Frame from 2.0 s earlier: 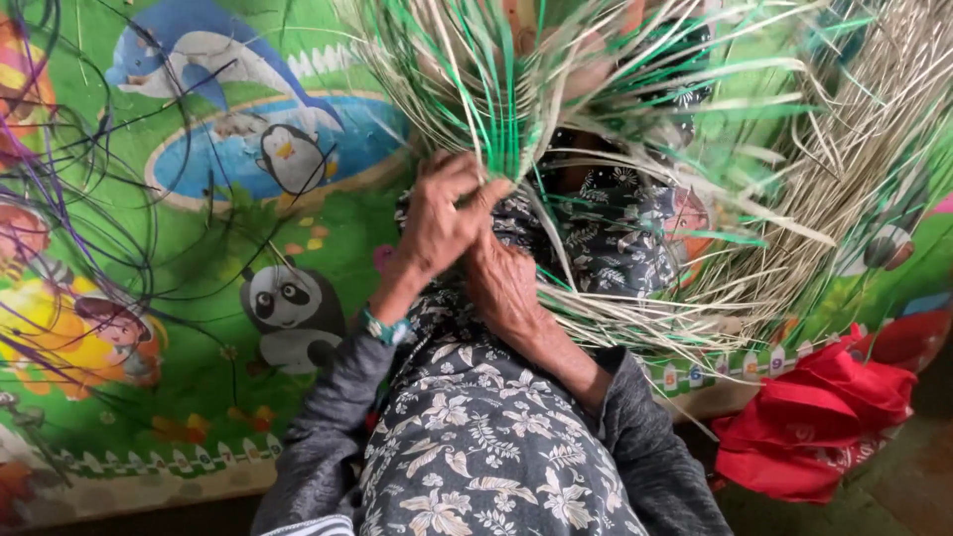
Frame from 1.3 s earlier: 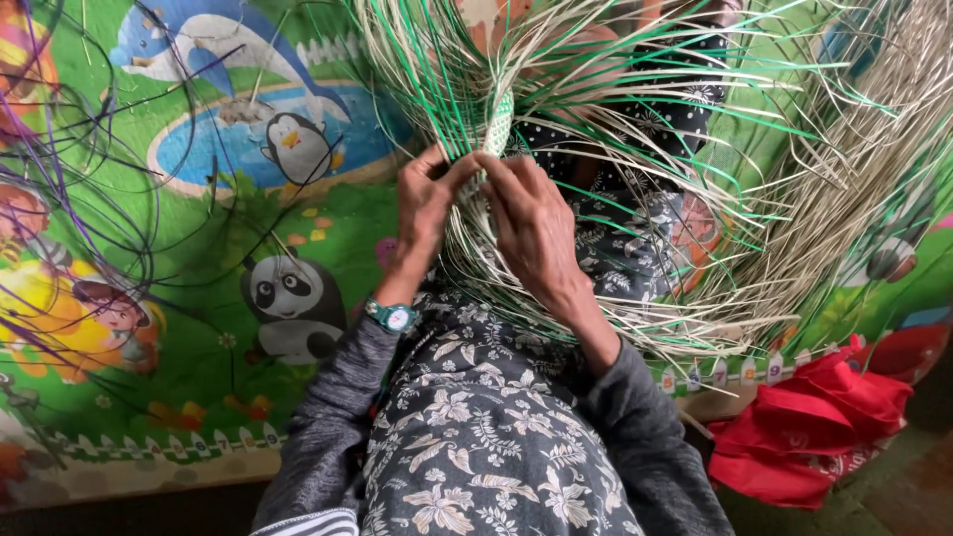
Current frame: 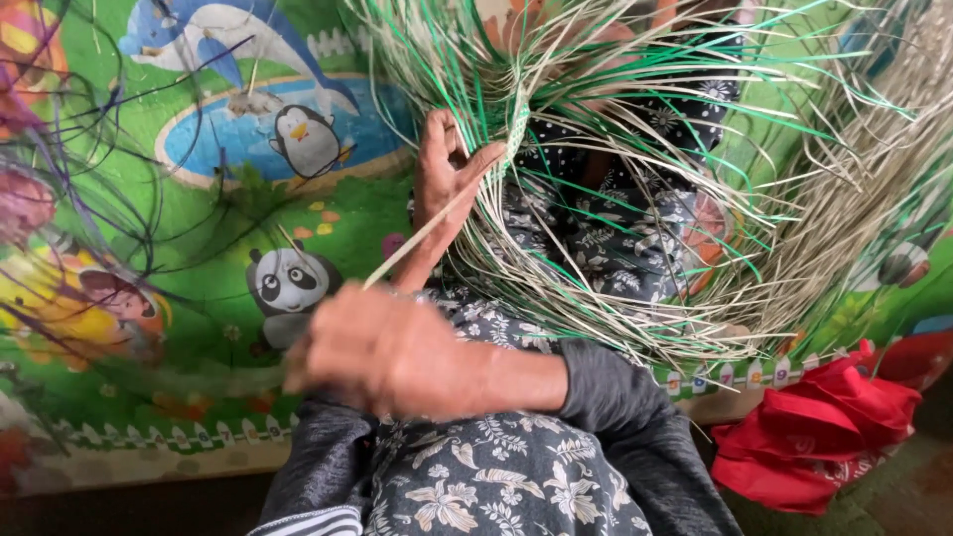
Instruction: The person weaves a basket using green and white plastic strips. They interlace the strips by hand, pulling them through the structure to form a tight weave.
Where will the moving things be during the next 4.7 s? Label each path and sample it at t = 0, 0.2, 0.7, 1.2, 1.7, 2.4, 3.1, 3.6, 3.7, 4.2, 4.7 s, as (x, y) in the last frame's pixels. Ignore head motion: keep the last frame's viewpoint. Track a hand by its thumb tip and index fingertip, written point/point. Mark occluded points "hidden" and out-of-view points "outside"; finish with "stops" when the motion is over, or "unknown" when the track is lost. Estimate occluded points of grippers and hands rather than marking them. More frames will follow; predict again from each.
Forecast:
partly woven green and white basket: (514, 128) (504, 124) (502, 120) (502, 116) (500, 119) (489, 117) (489, 116) (504, 112) stops
left hand: (495, 142)/(463, 124) (455, 163)/(416, 138) (462, 150)/(448, 166) (458, 158)/(457, 165) (472, 155)/(467, 159) (465, 146)/(463, 157) (466, 141)/(478, 141) (482, 158)/(485, 171) (477, 153)/(485, 173) (477, 161)/(487, 165) (471, 166)/(477, 165)
right hand: (301, 357)/(297, 360) (378, 335)/(360, 296) (514, 227)/(503, 218) (511, 185)/(522, 125) (493, 177)/(497, 193) (478, 142)/(490, 126) (475, 136)/(490, 137) (484, 147)/(482, 139) (530, 241)/(491, 154) (482, 142)/(486, 137) (485, 150)/(494, 152)

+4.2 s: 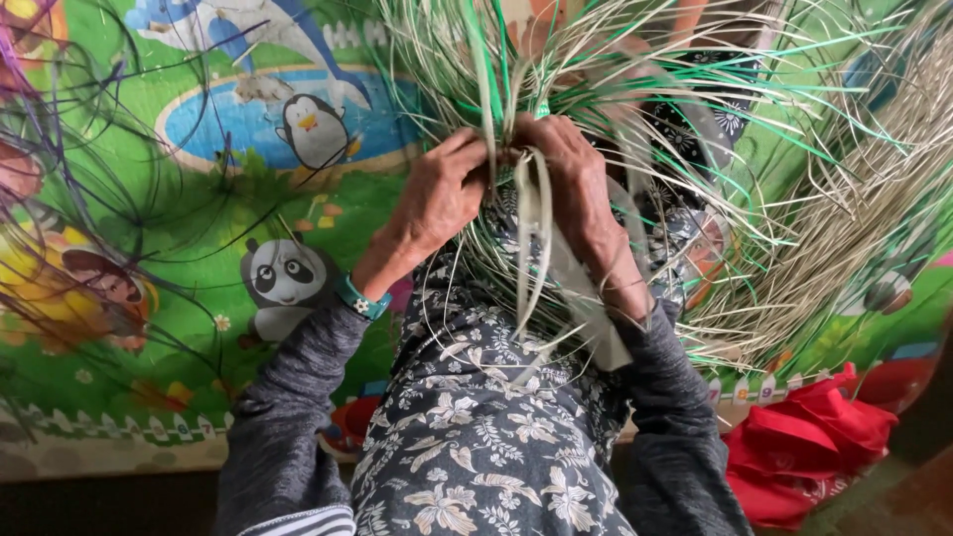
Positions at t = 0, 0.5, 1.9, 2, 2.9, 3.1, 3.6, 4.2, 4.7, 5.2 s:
partly woven green and white basket: (530, 116) (532, 121) (518, 129) (518, 122) (508, 140) (510, 137) (513, 132) (515, 128) (510, 132) (507, 142)
left hand: (498, 165)/(508, 169) (491, 170)/(498, 169) (475, 188)/(493, 172) (476, 177)/(484, 179) (455, 185)/(484, 162) (463, 184)/(492, 171) (446, 181)/(485, 163) (487, 181)/(489, 156) (484, 172)/(485, 174) (463, 158)/(444, 179)
right hand: (507, 146)/(511, 142) (508, 155)/(518, 157) (507, 159)/(509, 149) (505, 158)/(506, 150) (502, 197)/(499, 181) (525, 182)/(510, 179) (508, 165)/(509, 160) (500, 159)/(507, 158) (506, 159)/(505, 161) (511, 224)/(510, 214)

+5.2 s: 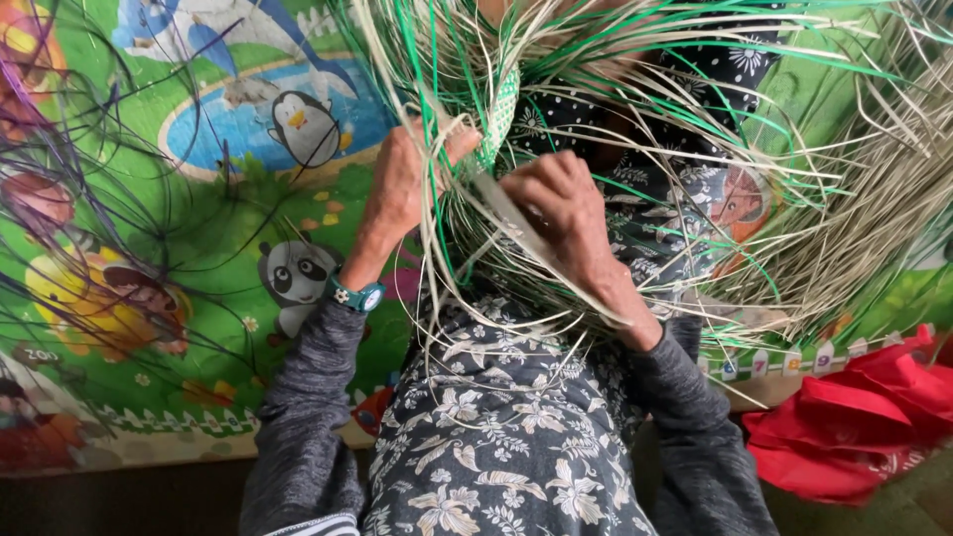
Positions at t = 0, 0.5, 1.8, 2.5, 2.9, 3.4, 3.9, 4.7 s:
partly woven green and white basket: (499, 113) (498, 117) (511, 106) (521, 90) (506, 135) (498, 123) (492, 113) (489, 130)
left hand: (448, 138)/(431, 163) (491, 155)/(487, 152) (473, 147)/(474, 129) (502, 163)/(479, 161) (504, 109)/(497, 115) unknown
right hand: (500, 206)/(500, 194) (529, 96)/(503, 90) (527, 138)/(527, 138) (480, 175)/(493, 166) (568, 235)/(561, 239) (782, 304)/(748, 317) (832, 271)/(927, 250) (412, 285)/(422, 199)

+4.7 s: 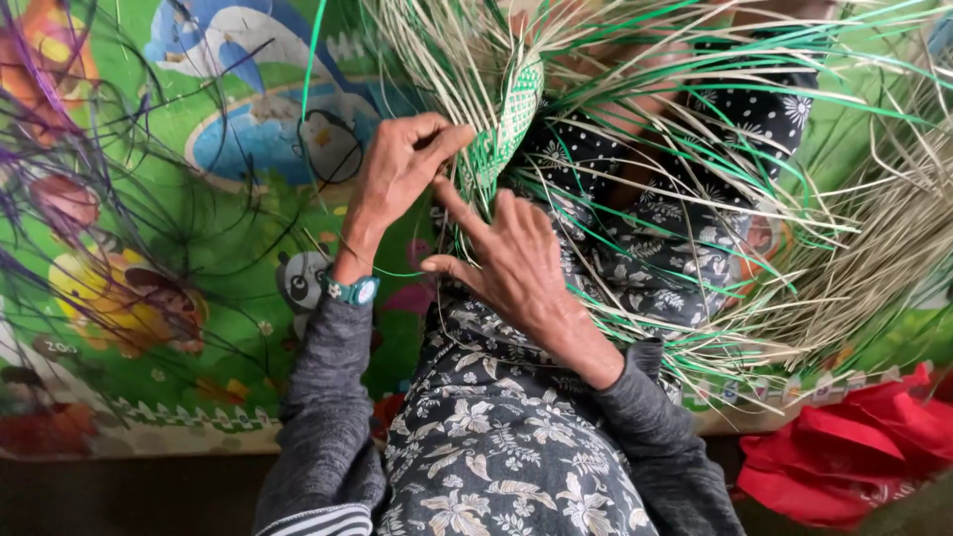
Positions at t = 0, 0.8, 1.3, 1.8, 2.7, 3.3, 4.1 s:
partly woven green and white basket: (509, 116) (550, 90) (533, 100) (536, 89) (536, 100) stops
left hand: (469, 132)/(454, 161) (539, 107)/(516, 128) (530, 133)/(508, 160) (538, 132)/(507, 173) (523, 141)/(503, 132) (539, 153)/(509, 159) (527, 154)/(517, 142)
right hand: (429, 268)/(443, 181) outside/(942, 434) (508, 213)/(575, 141) (488, 241)/(536, 178) (517, 262)/(558, 204) (564, 159)/(543, 140) (568, 159)/(540, 149)

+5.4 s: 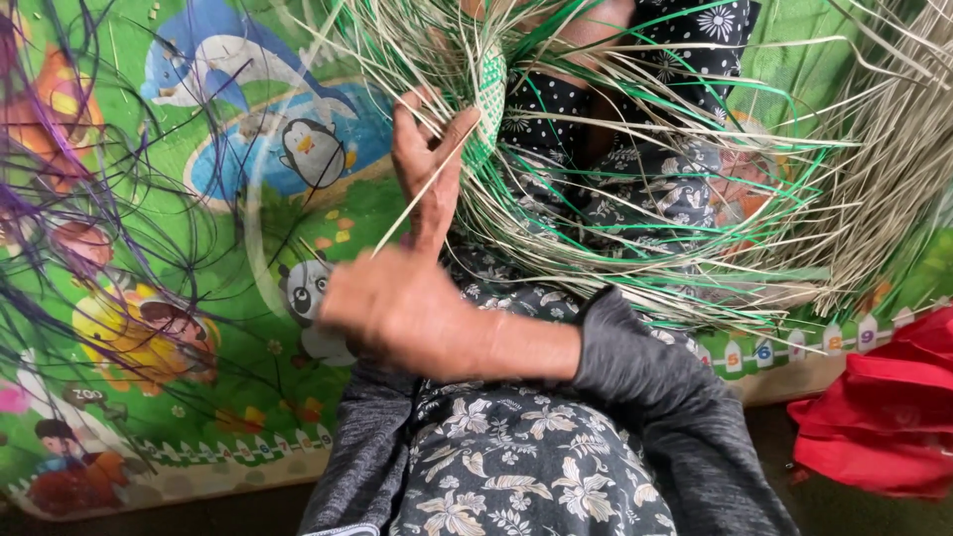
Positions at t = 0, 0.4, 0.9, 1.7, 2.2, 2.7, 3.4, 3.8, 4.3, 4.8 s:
partly woven green and white basket: (487, 98) (473, 96) (462, 96) (459, 87) (460, 73) (478, 80) (451, 95) (447, 104) (448, 102) (464, 86)
left hand: (472, 111)/(432, 91) (432, 190)/(412, 160) (433, 128)/(433, 130) (426, 123)/(423, 142) (432, 119)/(436, 124) (431, 102)/(429, 124) (444, 119)/(445, 124) (431, 120)/(436, 129) (451, 120)/(434, 121) (445, 132)/(449, 134)
right hand: (366, 288)/(337, 307) (475, 232)/(447, 222) (532, 172)/(522, 169) (497, 182)/(477, 168) (471, 145)/(431, 112) outside (433, 123)/(432, 113) (432, 118)/(428, 111) (441, 123)/(438, 120) (457, 140)/(447, 130)

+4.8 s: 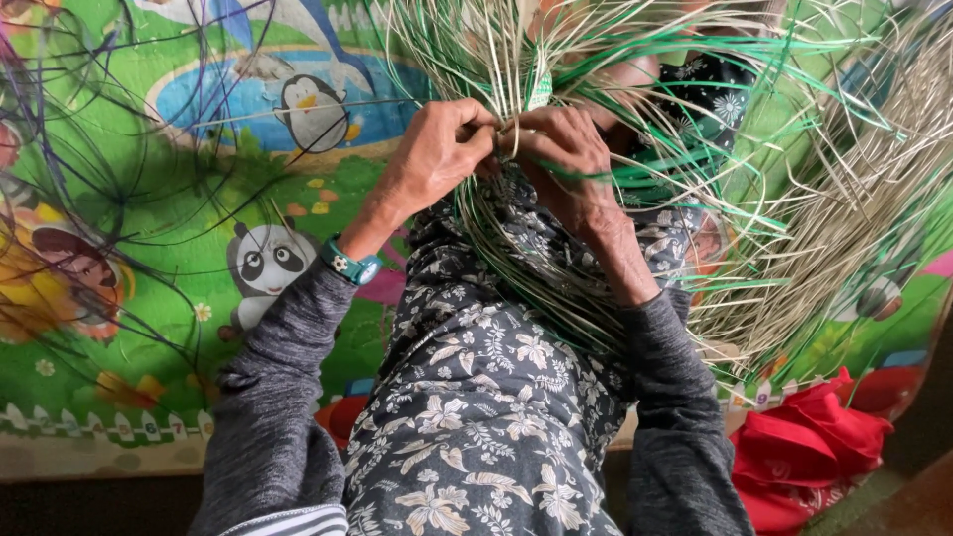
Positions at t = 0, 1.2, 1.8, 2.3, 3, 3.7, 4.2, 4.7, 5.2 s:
partly woven green and white basket: (530, 98) (522, 106) (528, 105) (528, 110) (529, 109) (522, 115) stops
left hand: (498, 135)/(499, 138) (497, 151)/(500, 146) (502, 149)/(502, 150) (485, 142)/(487, 156) (501, 150)/(496, 153) (503, 138)/(483, 154) (513, 145)/(495, 150) (508, 150)/(499, 154) (509, 160)/(508, 150)
right hand: (510, 146)/(505, 133) (513, 125)/(509, 121) (517, 130)/(509, 128) (508, 155)/(512, 137) (518, 133)/(510, 125) (530, 169)/(504, 162) (520, 121)/(535, 108) (526, 136)/(532, 135) (546, 149)/(527, 140)

